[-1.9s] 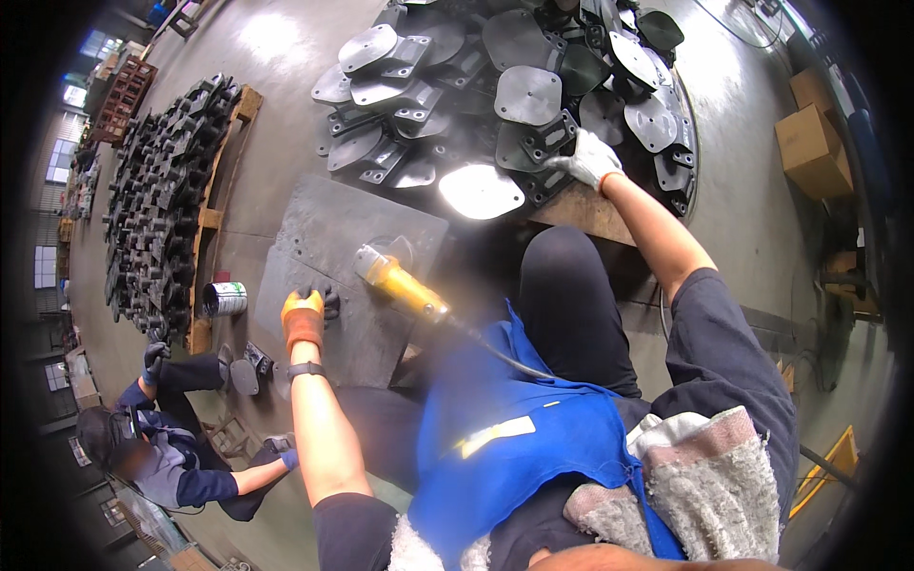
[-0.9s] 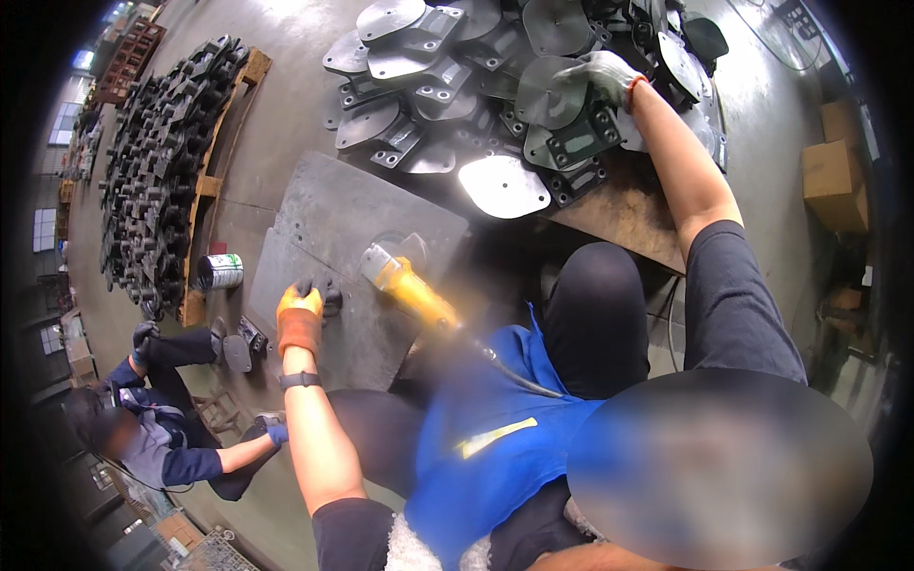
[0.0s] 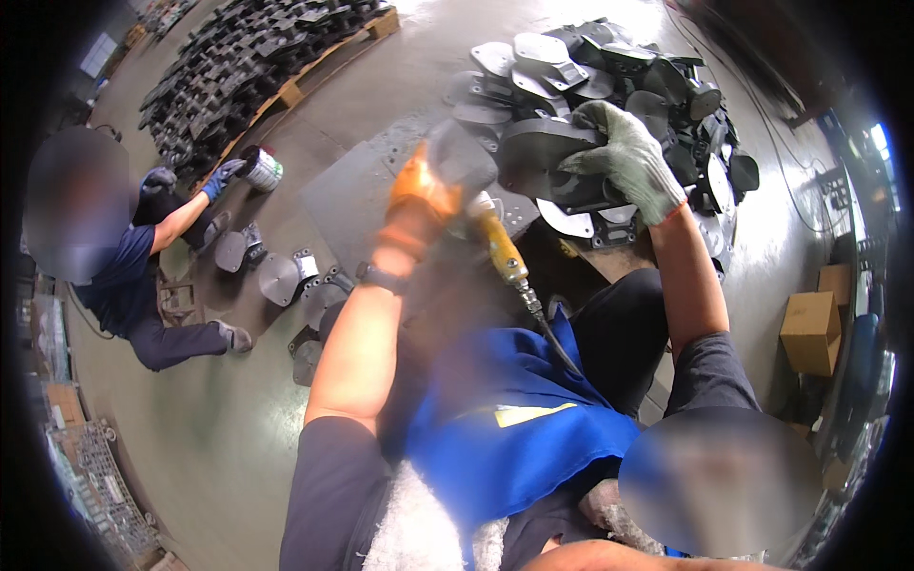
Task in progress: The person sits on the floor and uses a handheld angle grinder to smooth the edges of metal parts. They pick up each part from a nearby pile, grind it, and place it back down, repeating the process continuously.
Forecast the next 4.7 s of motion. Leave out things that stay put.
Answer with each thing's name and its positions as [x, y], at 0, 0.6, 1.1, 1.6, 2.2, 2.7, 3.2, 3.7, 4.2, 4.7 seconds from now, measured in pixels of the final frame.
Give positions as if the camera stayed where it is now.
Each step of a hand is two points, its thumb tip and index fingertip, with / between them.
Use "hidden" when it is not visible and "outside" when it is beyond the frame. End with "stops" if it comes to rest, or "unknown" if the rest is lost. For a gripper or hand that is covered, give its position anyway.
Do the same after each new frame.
yellow angle grinder: [498, 240] [498, 240] [491, 235] [520, 203] [522, 224] [520, 238] [461, 248] [432, 248] [434, 247] [429, 237]
metal bracket with rounded plate: [550, 160] [379, 228] [352, 236] [395, 222] [372, 222] [382, 215] [385, 219] stops
left hand: [474, 164]/[449, 129] [342, 219]/[329, 216] [295, 247]/[290, 232] [348, 247]/[338, 231] [318, 221]/[316, 221] [331, 206]/[329, 202] stops
right hand: [570, 165]/[570, 117] [432, 162]/[446, 126] [466, 232]/[486, 238] [504, 208]/[513, 214] [487, 211]/[490, 225] [505, 243]/[503, 239] [455, 266]/[463, 267] [424, 264]/[442, 269] [428, 258]/[446, 269] [419, 234]/[434, 253]

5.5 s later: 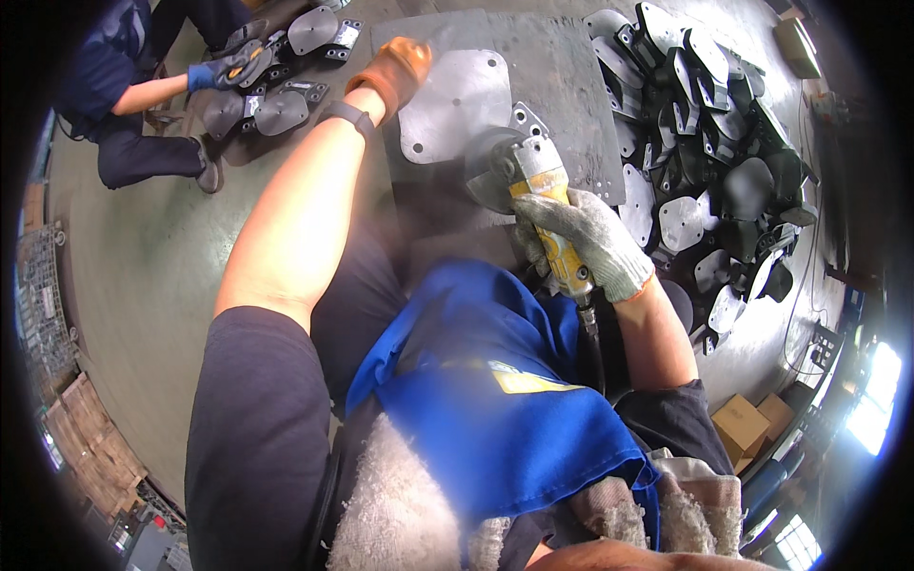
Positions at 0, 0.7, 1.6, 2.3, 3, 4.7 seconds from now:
yellow angle grinder: [548, 206] [539, 187] [556, 234] [563, 210] [575, 206] [560, 221]
metal bracket with rounded plate: [461, 110] [461, 110] [451, 112] [441, 110] [444, 108] hidden
left hand: [402, 65]/[410, 54] [388, 66]/[389, 59] [404, 58]/[398, 57] [393, 60]/[390, 57] [391, 67]/[386, 64] unknown
right hand: [527, 197]/[528, 223] [510, 184]/[511, 202] [530, 252]/[538, 251] [540, 210]/[535, 219] [555, 211]/[547, 207] [532, 229]/[539, 233]

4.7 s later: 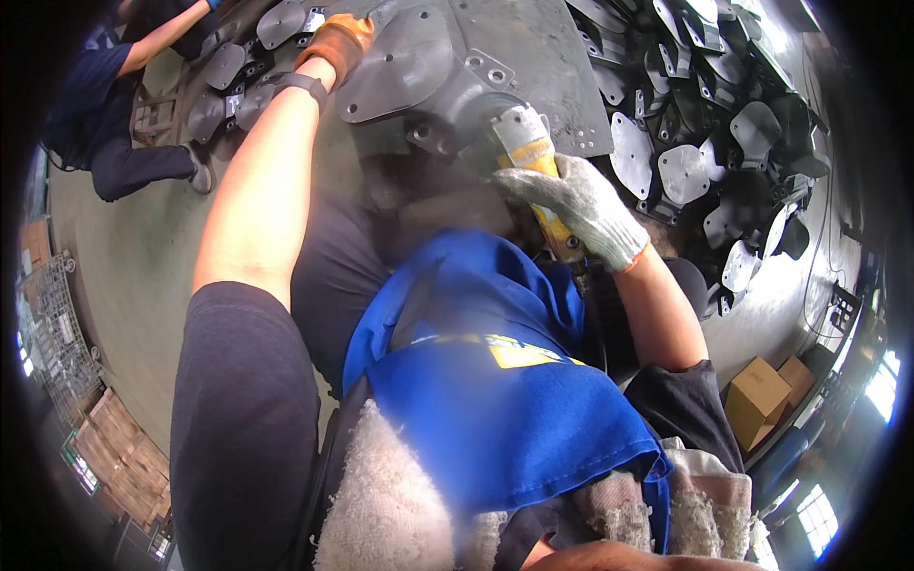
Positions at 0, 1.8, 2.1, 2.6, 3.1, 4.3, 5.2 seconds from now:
yellow angle grinder: [537, 174] [563, 162] [548, 189] [522, 191] [539, 197] [571, 214] [528, 186]
metal bracket with rounded plate: hidden [411, 75] [406, 77] [404, 78] [404, 80] [391, 87] [402, 80]
right hand: [504, 185]/[518, 190] [540, 152]/[535, 164] [522, 200]/[526, 206] [494, 203]/[513, 220] [510, 206]/[526, 216] [547, 228]/[548, 231] [498, 197]/[510, 207]

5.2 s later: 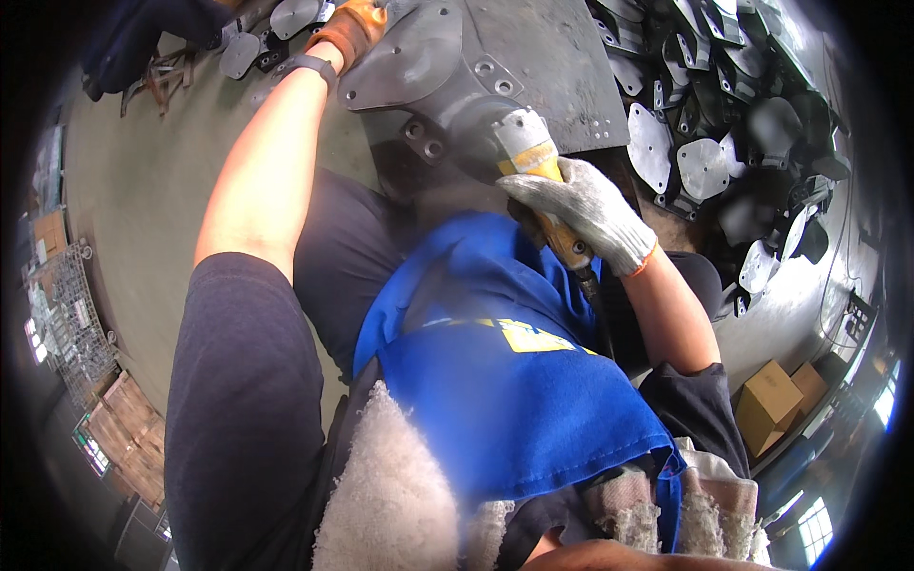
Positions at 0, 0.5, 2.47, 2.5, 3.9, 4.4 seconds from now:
yellow angle grinder: [538, 177] [573, 182] [579, 116] [572, 114] [521, 105] [521, 105]
metal bracket with rounded plate: [416, 69] [416, 67] [320, 163] [318, 168] hidden hidden
left hand: [373, 24]/[373, 19] [376, 25]/[378, 19] [304, 197]/[299, 184] [304, 199]/[299, 186] [434, 4]/outside [455, 10]/[451, 9]
right hand: [507, 187]/[520, 198] [539, 182]/[544, 188] [546, 89]/[549, 109] [542, 90]/[548, 108] [637, 240]/[662, 248] [671, 167]/[704, 153]

